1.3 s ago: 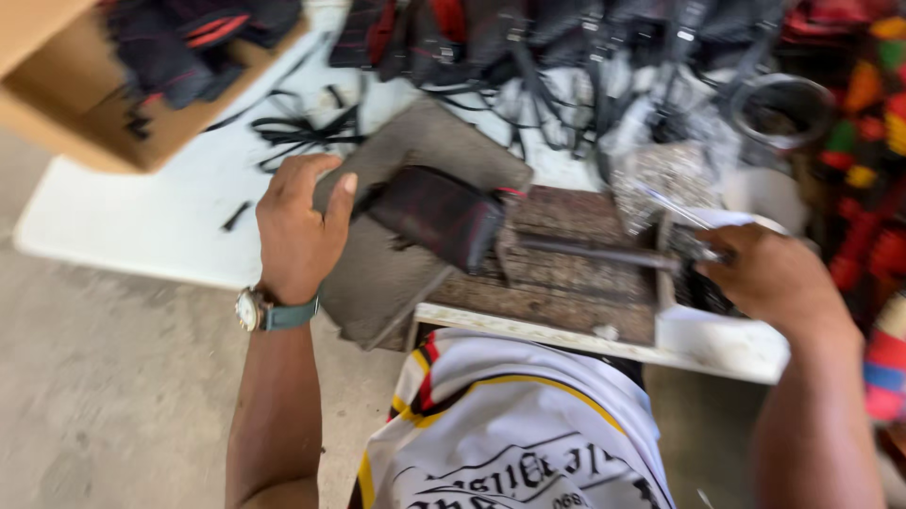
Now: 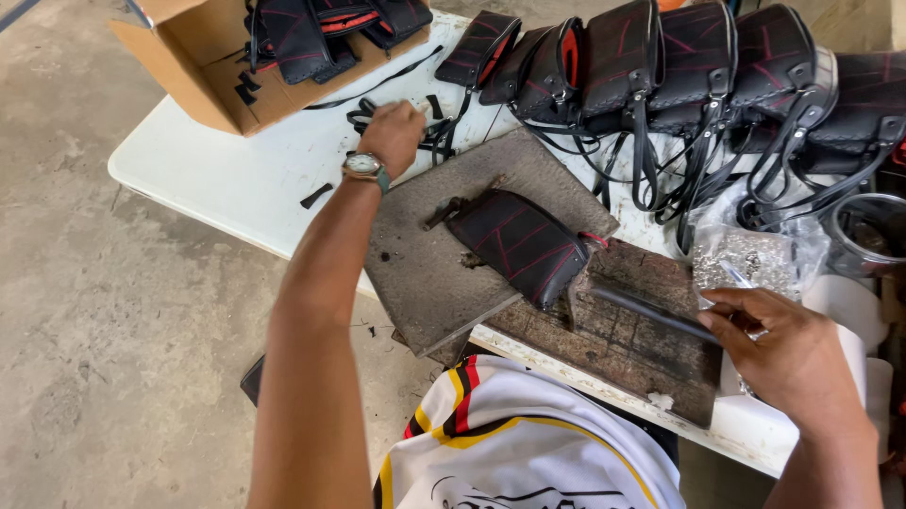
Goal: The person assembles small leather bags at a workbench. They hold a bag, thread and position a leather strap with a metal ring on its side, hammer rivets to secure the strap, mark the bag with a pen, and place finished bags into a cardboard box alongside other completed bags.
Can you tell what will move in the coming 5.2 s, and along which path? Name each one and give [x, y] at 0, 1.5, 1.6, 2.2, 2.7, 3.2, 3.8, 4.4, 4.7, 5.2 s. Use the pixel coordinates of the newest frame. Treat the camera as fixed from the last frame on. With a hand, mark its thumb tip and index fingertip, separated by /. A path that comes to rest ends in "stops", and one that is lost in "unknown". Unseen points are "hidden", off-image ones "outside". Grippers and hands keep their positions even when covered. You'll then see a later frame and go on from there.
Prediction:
black leather bag with red stitching: [518, 246] [518, 246] [518, 246] [501, 238] [725, 178] [521, 284] [494, 271] [479, 276] [480, 279] [462, 273]
black wrist strap with metal ring: hidden [586, 330] [575, 326] hidden hidden hidden hidden hidden [360, 273] [397, 341]
small black leather tab: [316, 195] [316, 195] [316, 195] [329, 198] hidden hidden [525, 232] stops
left hand: [420, 125]/[424, 120] [592, 287]/[604, 266] [586, 286]/[599, 266] [341, 199]/[324, 199] [460, 181]/[456, 188] [410, 140]/[405, 138] [459, 97]/[447, 101] [549, 197]/[527, 176] [349, 240]/[345, 265] [402, 296]/[399, 320]
right hand: [710, 319]/[716, 297] [591, 355]/[576, 383] [570, 346]/[542, 374] [523, 288]/[531, 218] [748, 215]/[797, 171] [561, 309]/[559, 250] [529, 295]/[515, 239] [502, 299]/[511, 242] [575, 336]/[589, 259] [485, 358]/[492, 286]

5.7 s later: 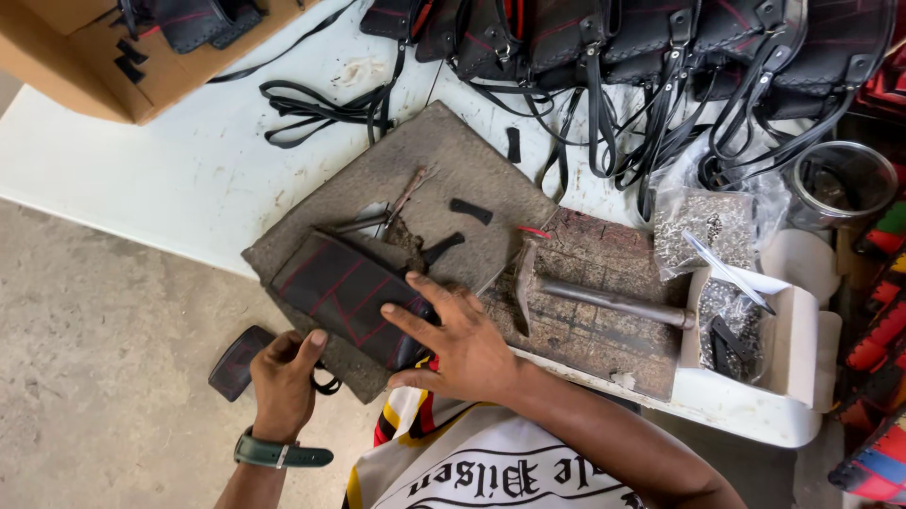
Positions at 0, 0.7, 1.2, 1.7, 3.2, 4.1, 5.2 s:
black leather bag with red stitching: [354, 300] [349, 302] [362, 273] [392, 242] [348, 286] [287, 350] [174, 406]
worn grey work mat: [403, 240] [398, 245] [400, 220] [418, 205] [373, 215] [323, 223] [206, 280]
black wrist strap with metal ring: [327, 382] [320, 375] [329, 352] [353, 322] [307, 354] hidden hidden
small black leather tab: [514, 144] [511, 138] [548, 114] [519, 185] [313, 233] stops
thin rusty metal punch: [409, 189] [409, 189] [409, 189] [409, 189] [404, 289] [270, 368] [486, 141]
left hand: [319, 335]/[317, 349] [312, 323]/[316, 307] [326, 295]/[321, 294] [357, 261]/[356, 259] [300, 301]/[298, 290] [245, 325]/[253, 322] [134, 386]/[134, 374]
right hand: [398, 386]/[390, 308] [499, 149]/[501, 129] [562, 119]/[554, 99] [533, 196]/[518, 181] [431, 325]/[431, 297] [308, 382]/[313, 366] [485, 169]/[495, 163]

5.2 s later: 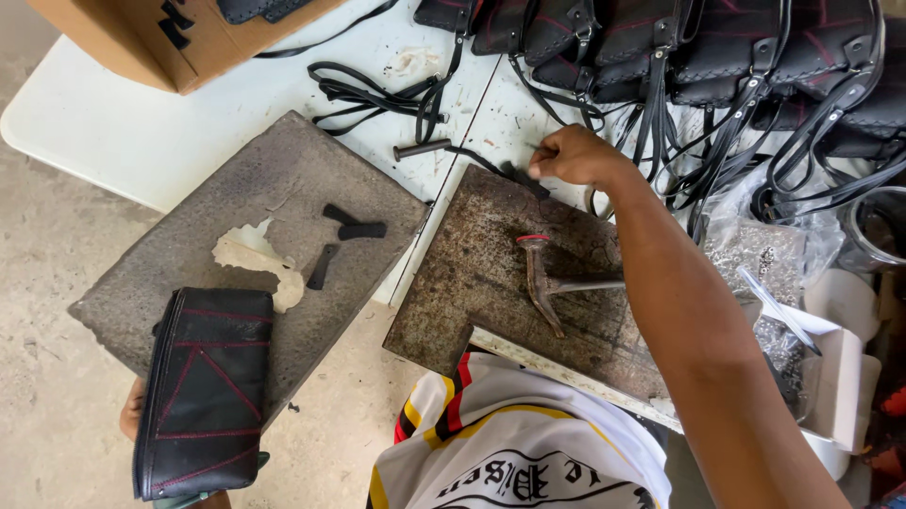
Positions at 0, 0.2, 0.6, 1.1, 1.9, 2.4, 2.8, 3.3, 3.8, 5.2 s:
black leather bag with red stitching: [205, 393] [201, 390] [203, 388] [210, 384] [294, 450] [359, 431] [401, 371] [410, 377] [413, 373] [488, 366]
worn grey work mat: [255, 269] [254, 272] [256, 269] [257, 267] [354, 337] [429, 313] [446, 262] [465, 269] [471, 273] [530, 272]
metal hammer with red-rimmed head: [583, 284] [583, 284] [583, 284] [583, 284] [583, 284] [583, 284] [583, 284] [683, 241] [720, 244] [718, 271]
small black leather tab: [527, 180] [527, 180] [537, 126] [432, 177] [524, 260] [580, 213] [544, 242] [612, 238] stops
thin rusty metal punch: [539, 147] [540, 133] [513, 125] [408, 173] [536, 270] [605, 222] [549, 219] [632, 226] hidden hidden
left hand: [166, 369]/[165, 356] [168, 368]/[166, 353] [174, 362]/[172, 345] [186, 357]/[183, 337] [244, 429]/[253, 407] [316, 364]/[329, 353] [351, 315]/[360, 315] [345, 317]/[342, 306] [352, 310]/[341, 296] [415, 231]/[374, 239]
right hand: [531, 175]/[540, 169] [523, 161]/[532, 150] [522, 154]/[532, 137] [425, 196]/[441, 202] [520, 265]/[539, 260] [564, 221]/[582, 236] [529, 238]/[554, 226] [659, 237]/[643, 220] [681, 226]/[684, 201] [549, 359]/[547, 316]

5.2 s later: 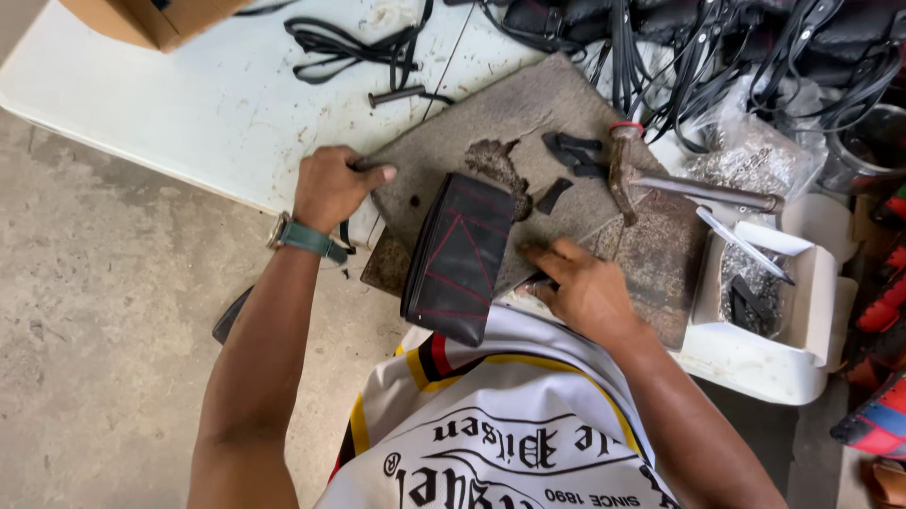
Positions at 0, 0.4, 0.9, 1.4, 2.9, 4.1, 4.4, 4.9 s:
black leather bag with red stitching: [459, 257] [459, 257] [475, 185] [433, 95] [462, 162] stops
worn grey work mat: [495, 184] [508, 168] stops
black wrist strap with metal ring: [345, 233] hidden hidden hidden [428, 153] [509, 288] [532, 300] [503, 295]
small black leather tab: [552, 195] [552, 195] [552, 195] hidden [532, 179] [594, 201] [598, 203] [578, 237]
thin rusty metal punch: hidden [560, 216] [617, 163] [530, 148] [514, 127] stops
left hand: [394, 176]/[355, 188] [385, 219]/[357, 239] [458, 176]/[427, 187] [421, 97]/[420, 107] [429, 165]/[430, 146] [569, 193]/[571, 173] [579, 215]/[584, 203] [570, 221]/[577, 215]
right hand: [527, 291]/[524, 248] [559, 247]/[559, 206] [620, 178]/[626, 159] [519, 155]/[526, 140] [545, 173]/[545, 165] [613, 205]/[628, 174] [611, 200]/[626, 180] [581, 253]/[589, 235]

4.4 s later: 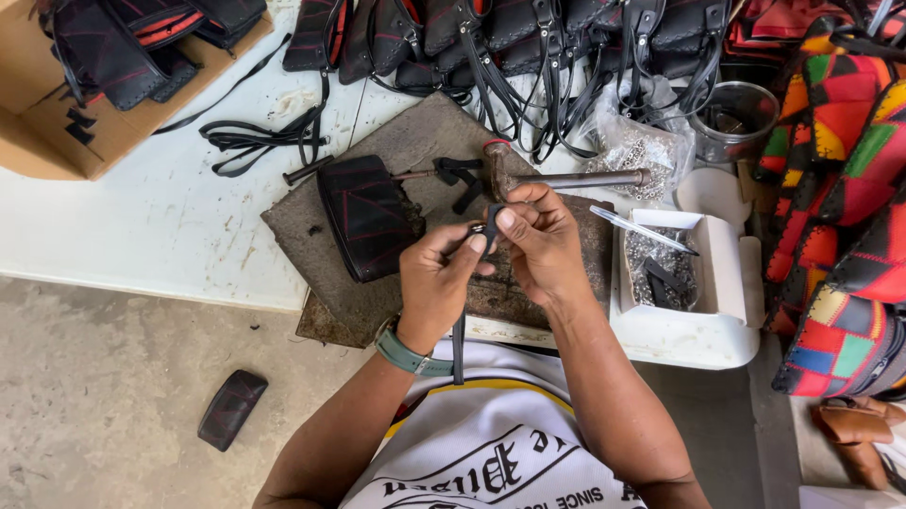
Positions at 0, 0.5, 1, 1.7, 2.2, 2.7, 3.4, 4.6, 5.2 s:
black leather bag with red stitching: [365, 215] [365, 215] [365, 215] [365, 215] [365, 215] [365, 215] [365, 215] [373, 209] [422, 217]
black wrist strap with metal ring: [459, 325] [430, 327] [445, 314] [471, 310] [504, 280] [495, 296] [465, 324] [484, 313] [465, 314]
small black leather tab: [491, 223] [479, 258] [495, 255] [498, 272] [512, 280] [501, 296] [505, 285] [504, 246] [449, 263]
left hand: [480, 238]/[484, 226] [472, 245]/[480, 238] [466, 240]/[484, 232] [477, 275]/[485, 258] [495, 293]/[496, 271] [492, 309]/[490, 288] [492, 298]/[494, 274] [382, 253]/[365, 258] [440, 267]/[432, 278]
right hand: [506, 218]/[515, 197] [488, 271]/[489, 254] [509, 267]/[521, 265] [509, 277]/[524, 274] [517, 286]/[538, 286] [504, 303]/[530, 296] [516, 299]/[530, 282] [509, 250]/[507, 241] [464, 265]/[487, 259]

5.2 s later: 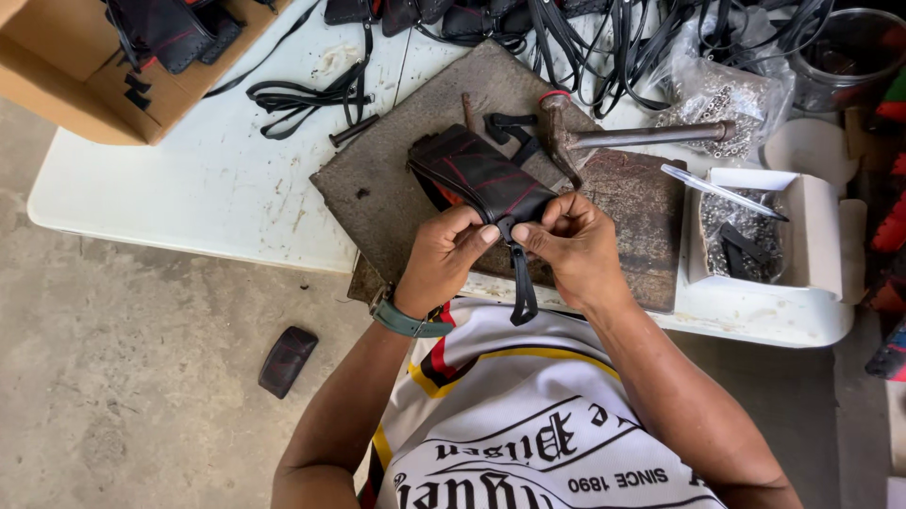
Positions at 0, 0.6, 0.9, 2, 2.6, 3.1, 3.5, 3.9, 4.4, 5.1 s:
black leather bag with red stitching: [478, 177] [477, 183] [480, 183] [479, 170] [488, 159] [535, 169] [528, 162] [518, 149] [498, 151] [556, 217]
black wrist strap with metal ring: [521, 280] [483, 285] [486, 281] [495, 255] [495, 255] [509, 280] [529, 276] [564, 273] [568, 298] [544, 323]
white ballpoint pen: [723, 192] [723, 192] [723, 192] [710, 164] [742, 164] stops
left hand: [497, 230]/[488, 241] [476, 223]/[476, 224] [453, 223]/[461, 208] [478, 184]/[469, 199] [475, 192]/[479, 189] [510, 206]/[503, 211] [528, 205]/[512, 214] [563, 231]/[547, 224] [567, 261]/[573, 250] [541, 233]/[530, 244]
right hand: [521, 229]/[546, 221] [594, 254]/[603, 238] [735, 248]/[749, 229] [744, 223]/[757, 219] [759, 204]/[762, 201] [657, 194]/[655, 190] [608, 213]/[608, 201] [577, 228]/[614, 207] [589, 255]/[591, 214] [568, 276]/[581, 211]

